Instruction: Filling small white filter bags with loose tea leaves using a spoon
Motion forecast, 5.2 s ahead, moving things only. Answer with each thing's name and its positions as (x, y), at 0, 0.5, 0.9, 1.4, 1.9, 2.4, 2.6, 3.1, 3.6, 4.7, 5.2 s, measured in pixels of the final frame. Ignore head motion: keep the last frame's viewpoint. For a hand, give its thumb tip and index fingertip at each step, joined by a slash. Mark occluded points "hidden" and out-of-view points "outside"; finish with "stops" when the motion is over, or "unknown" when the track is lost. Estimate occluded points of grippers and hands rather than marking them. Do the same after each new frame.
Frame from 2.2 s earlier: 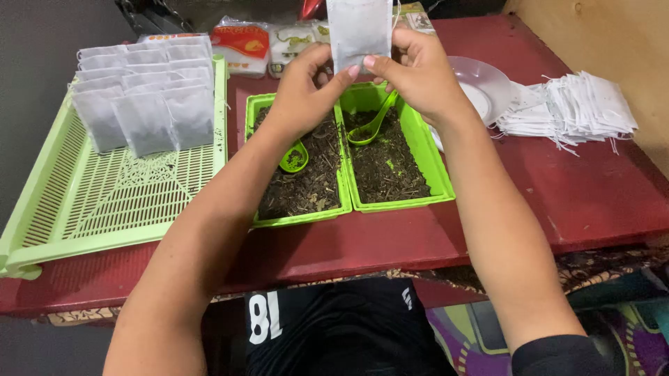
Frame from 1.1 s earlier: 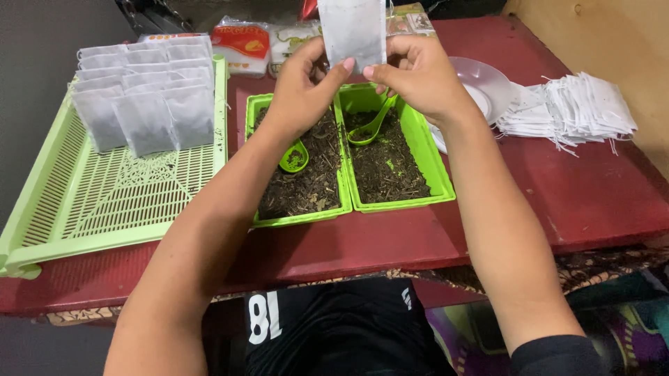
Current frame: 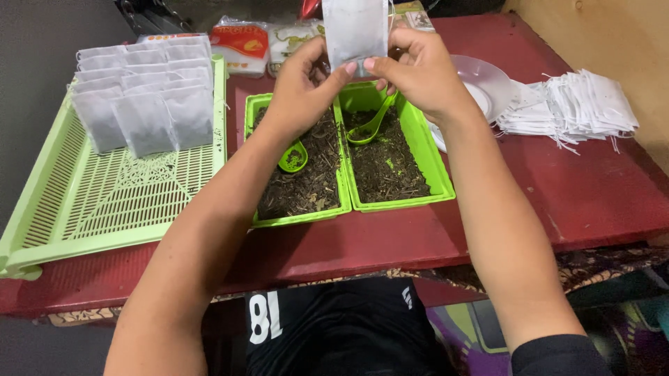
filled white drawstring tea bag: (355, 33) (359, 31) (353, 31) (356, 26) (352, 22) (349, 26) (352, 18) (360, 21) (361, 22) (352, 27) (358, 34)
left hand: (352, 66)/(351, 57) (351, 65)/(338, 73) (345, 59)/(338, 68) (356, 67)/(357, 56) (351, 63)/(348, 55) (358, 73)/(343, 60) (361, 76)/(344, 57) (354, 71)/(342, 65) (353, 65)/(358, 59) (352, 56)/(354, 41) (353, 68)/(356, 48)

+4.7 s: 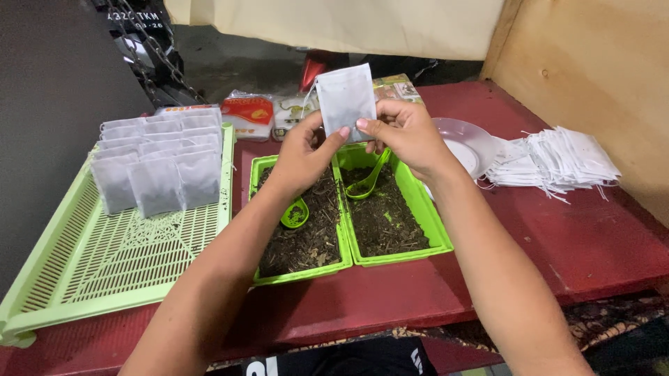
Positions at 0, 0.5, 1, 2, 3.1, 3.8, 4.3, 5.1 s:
filled white drawstring tea bag: (347, 103) (352, 108) (352, 113) (351, 126) (345, 132) (347, 134) (352, 132) (398, 115)
left hand: (348, 127)/(350, 114) (350, 136)/(351, 120) (351, 132)/(350, 122) (324, 112)/(331, 111) (325, 110)/(326, 114) (324, 110)/(323, 116) (330, 112)/(327, 115) (378, 94)/(380, 91)
right hand: (358, 122)/(359, 121) (350, 132)/(351, 122) (353, 133)/(353, 122) (363, 105)/(369, 111) (365, 106)/(361, 106) (367, 107)/(368, 105) (371, 102)/(369, 96) (430, 92)/(424, 87)

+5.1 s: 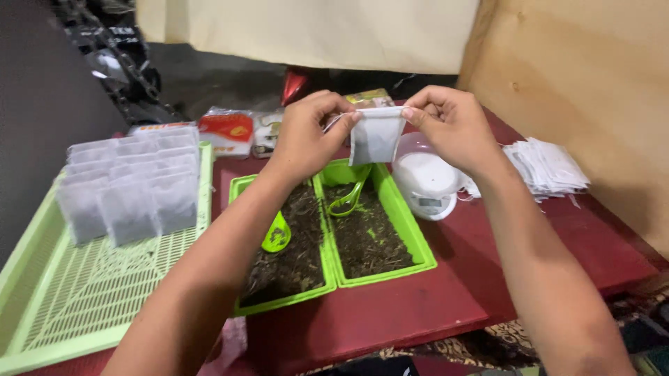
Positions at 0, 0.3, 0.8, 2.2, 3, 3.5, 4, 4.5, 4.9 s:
filled white drawstring tea bag: (376, 136) (420, 132) (434, 139) (433, 130) stops
left hand: (355, 116)/(357, 113) (401, 114)/(402, 109) (417, 123)/(416, 123) (423, 162)/(418, 146) (427, 200)/(419, 190) (426, 232)/(417, 222) (426, 226)/(428, 225) (425, 230)/(425, 226) (430, 147)/(424, 140)
right hand: (407, 112)/(401, 107) (447, 118)/(443, 110) (457, 127)/(454, 128) (445, 221)/(441, 212) (439, 219)/(438, 219) (429, 231)/(450, 239) (423, 238)/(451, 246) (425, 235)/(449, 238) (459, 136)/(462, 140)

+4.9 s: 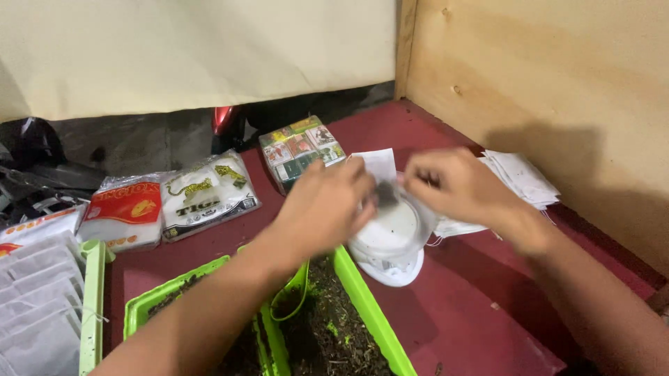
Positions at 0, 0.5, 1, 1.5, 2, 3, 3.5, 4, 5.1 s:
left hand: (375, 205)/(366, 194) (357, 157)/(351, 158) (361, 147)/(358, 147) (348, 159)/(347, 147) (346, 154)/(352, 142) (380, 368)/(385, 361) (377, 369)/(383, 362) (380, 365)/(386, 360) (377, 368)/(388, 355)
right hand: (407, 186)/(412, 190) (390, 158)/(390, 153) (396, 144)/(392, 143) (393, 160)/(387, 145) (392, 161)/(389, 144) outside/(400, 369) outside/(396, 375) (388, 369)/(431, 366) (396, 371)/(424, 372)

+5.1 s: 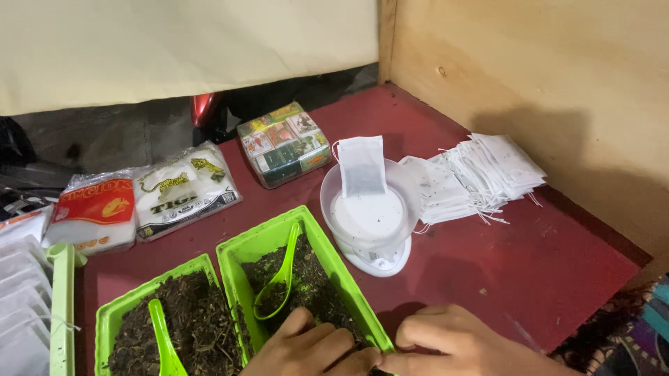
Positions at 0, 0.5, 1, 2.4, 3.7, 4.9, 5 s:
left hand: (365, 362)/(377, 348) (366, 360)/(376, 349) (371, 361)/(371, 350) (343, 205)/(343, 193) (347, 156)/(348, 151) (347, 163)/(344, 155) (347, 164)/(343, 156)
right hand: (385, 364)/(413, 363) (391, 366)/(389, 356) (407, 360)/(392, 336) (378, 171)/(379, 169) (390, 152)/(391, 150) (394, 144)/(395, 145) (394, 145)/(395, 147)

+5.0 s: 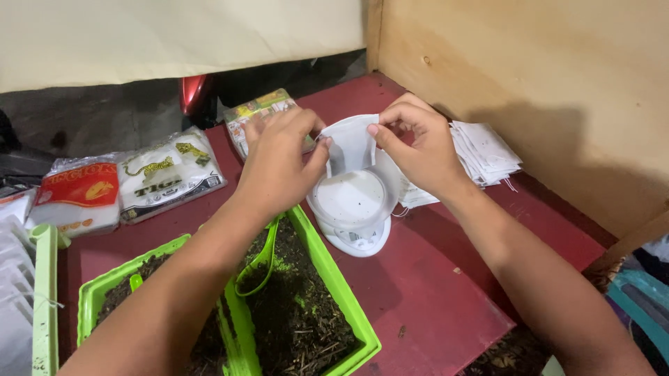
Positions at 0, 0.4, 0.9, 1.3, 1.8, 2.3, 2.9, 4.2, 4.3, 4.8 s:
filled white drawstring tea bag: (350, 146) (325, 173) (236, 199) (120, 248) outside outside outside outside outside outside
left hand: (326, 145)/(323, 137) (302, 168)/(297, 168) (211, 194)/(202, 197) (88, 249)/(77, 253) outside outside outside outside outside outside
right hand: (372, 127)/(373, 129) (349, 148)/(350, 149) (262, 187)/(269, 194) (130, 233)/(163, 234) outside outside outside outside outside outside

